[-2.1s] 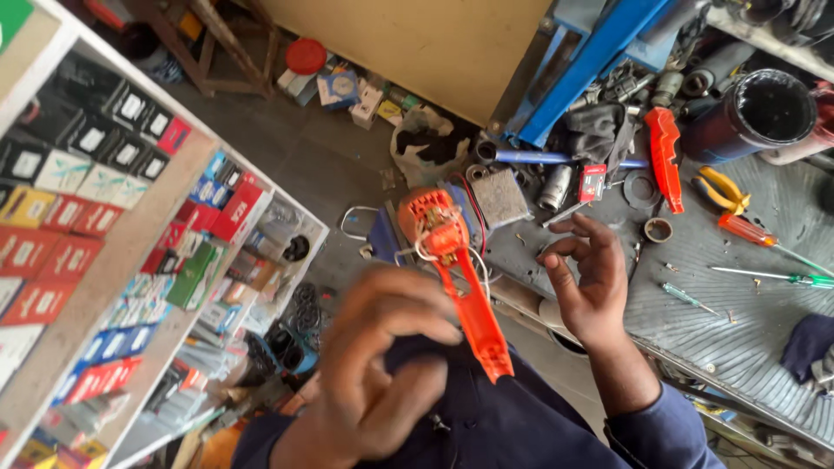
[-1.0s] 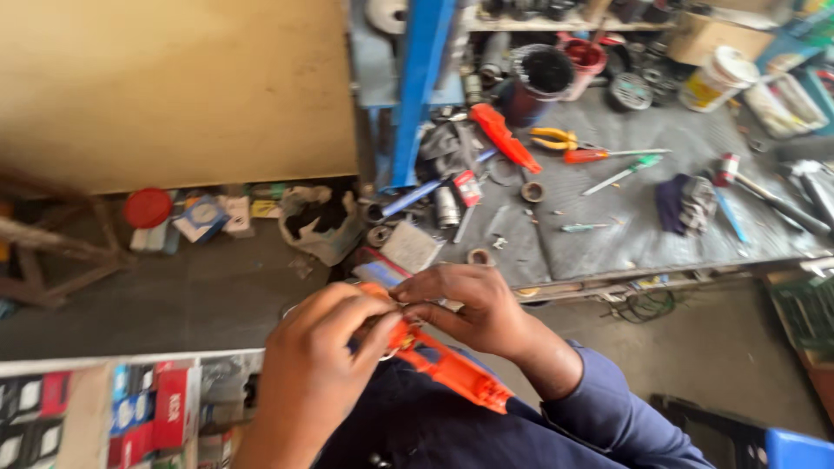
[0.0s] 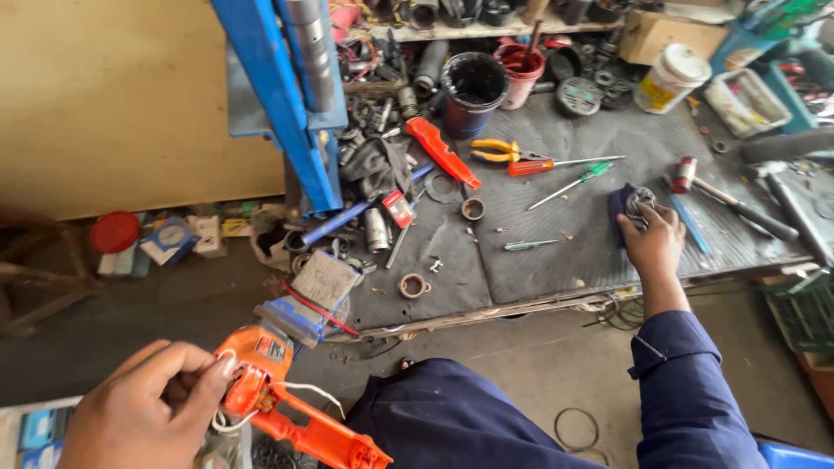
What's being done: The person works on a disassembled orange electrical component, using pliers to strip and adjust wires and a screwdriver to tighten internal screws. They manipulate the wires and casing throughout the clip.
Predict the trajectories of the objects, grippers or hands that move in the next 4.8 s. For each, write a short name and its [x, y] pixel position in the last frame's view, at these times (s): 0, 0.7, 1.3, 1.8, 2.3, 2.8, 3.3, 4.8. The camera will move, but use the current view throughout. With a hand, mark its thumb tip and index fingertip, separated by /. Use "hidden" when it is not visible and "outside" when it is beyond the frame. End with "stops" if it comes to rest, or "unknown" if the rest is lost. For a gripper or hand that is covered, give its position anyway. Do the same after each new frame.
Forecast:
yellow-handled long-nose pliers: [503, 152] [498, 150] [552, 145] [412, 227] [99, 401] [136, 418] [146, 426] outside
left hand: [226, 367]/[215, 377] [222, 363]/[197, 379] [59, 443]/[64, 415] outside/[179, 368] [70, 451]/[67, 398] outside/[86, 400] outside/[106, 406] outside
right hand: [617, 199]/[642, 184] [487, 164]/[489, 127] [492, 168]/[502, 131] [318, 361]/[303, 356] [194, 394]/[161, 380] [239, 353]/[200, 371] [232, 362]/[204, 371] [226, 365]/[198, 365]

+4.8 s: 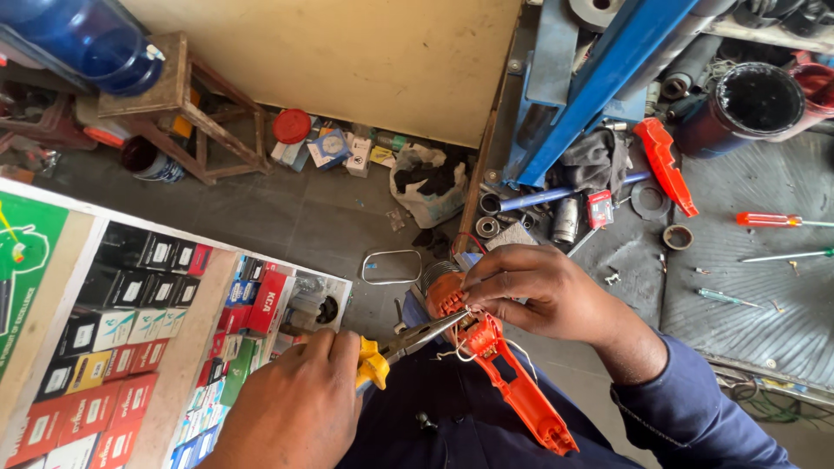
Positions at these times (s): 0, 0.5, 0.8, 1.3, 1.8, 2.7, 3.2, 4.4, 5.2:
yellow-handled long-nose pliers: [374, 361] [373, 362] [375, 361] [380, 368] [380, 366] [373, 358] [377, 364] [338, 349] [376, 337]
left hand: [349, 392]/[345, 338] [350, 398]/[343, 340] [346, 389]/[343, 342] [353, 389]/[345, 354] [346, 386]/[340, 355] [342, 394]/[345, 344] [341, 385]/[338, 353] [353, 372]/[346, 324] [393, 352]/[403, 317]
right hand: [485, 308]/[473, 300] [483, 312]/[471, 300] [479, 346]/[461, 304] [458, 356]/[448, 313] [455, 351]/[448, 314] [456, 352]/[443, 311] [454, 350]/[445, 314] [472, 391]/[486, 331] [492, 389]/[497, 383]

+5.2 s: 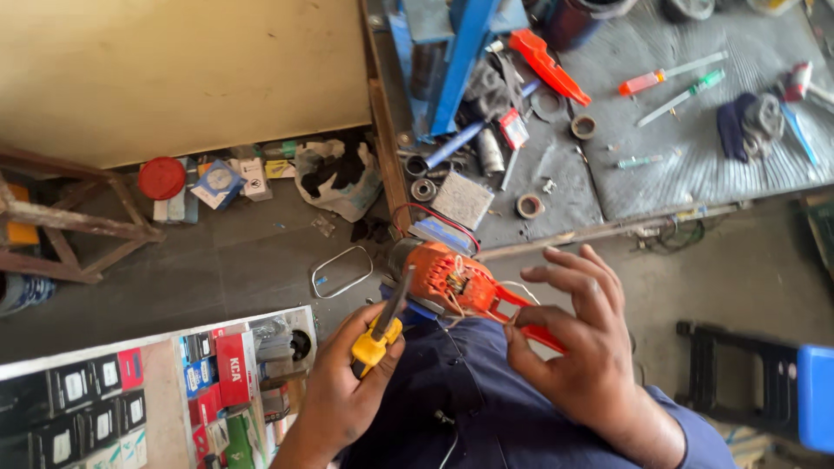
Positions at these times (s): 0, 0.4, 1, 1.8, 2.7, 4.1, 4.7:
yellow-handled long-nose pliers: [377, 339] [384, 349] [390, 375] [411, 384] [475, 402] [441, 394] [413, 398]
left hand: [402, 344]/[394, 305] [385, 376]/[389, 304] [393, 410]/[378, 332] [425, 415]/[403, 342] [494, 438]/[450, 388] [449, 436]/[419, 388] [403, 439]/[390, 381]
right hand: [514, 326]/[516, 318] [524, 329]/[535, 314] [500, 311]/[477, 292] [519, 294]/[519, 300] [533, 295]/[521, 283] [521, 317]/[522, 301] [518, 312]/[515, 296]

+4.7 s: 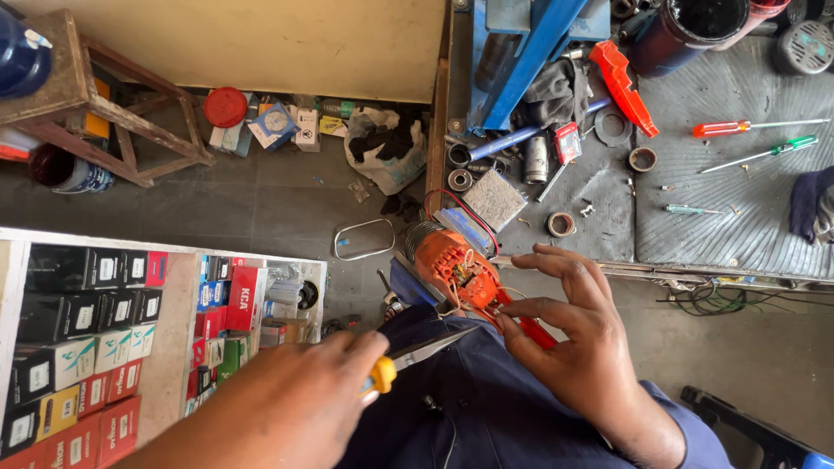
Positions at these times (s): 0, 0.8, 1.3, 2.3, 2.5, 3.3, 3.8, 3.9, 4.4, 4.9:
yellow-handled long-nose pliers: [383, 373] [351, 338] [362, 337] [398, 373] [396, 375] [414, 386] [359, 362] [336, 340] [355, 335] [358, 330]
left hand: [363, 405]/[368, 350] [365, 359]/[360, 316] [377, 357]/[375, 312] [392, 402]/[409, 339] [395, 406]/[413, 341] [424, 418]/[410, 392] [359, 391]/[354, 349] [345, 370]/[341, 321] [364, 358]/[369, 319] [371, 353]/[377, 317]

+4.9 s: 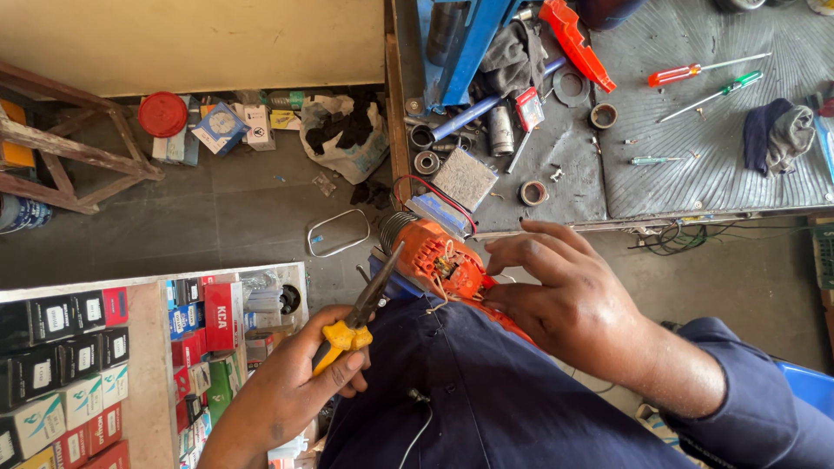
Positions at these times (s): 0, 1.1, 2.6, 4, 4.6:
yellow-handled long-nose pliers: [345, 336] [364, 367] [524, 298] [626, 295] [401, 420]
left hand: [363, 358]/[363, 318] [346, 419]/[352, 363] [569, 311]/[501, 277] [662, 311]/[662, 277] [480, 395]/[459, 332]
right hand: [494, 313]/[488, 297] [510, 318]/[501, 296] [495, 283]/[483, 275] [493, 296]/[428, 271] [532, 306]/[502, 258]

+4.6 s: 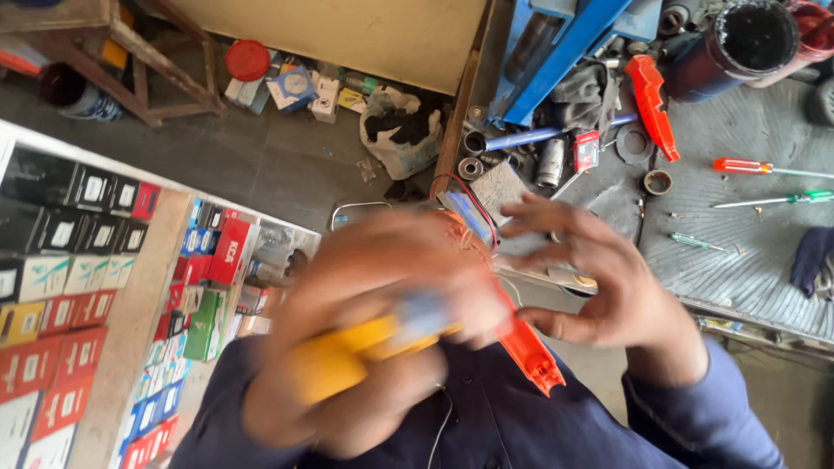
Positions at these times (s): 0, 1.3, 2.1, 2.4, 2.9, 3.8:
yellow-handled long-nose pliers: [365, 341] [284, 270] [316, 283] [327, 293] [402, 353] [449, 356]
left hand: [448, 353]/[449, 276] [297, 263]/[318, 247] [342, 287]/[357, 268] [361, 301]/[374, 275] [426, 377]/[456, 308] [463, 356]/[462, 293]
right hand: [526, 320]/[513, 262] [476, 313]/[492, 304] [436, 354]/[476, 307] [434, 355]/[483, 303] [476, 357]/[498, 318] [499, 374]/[488, 303]

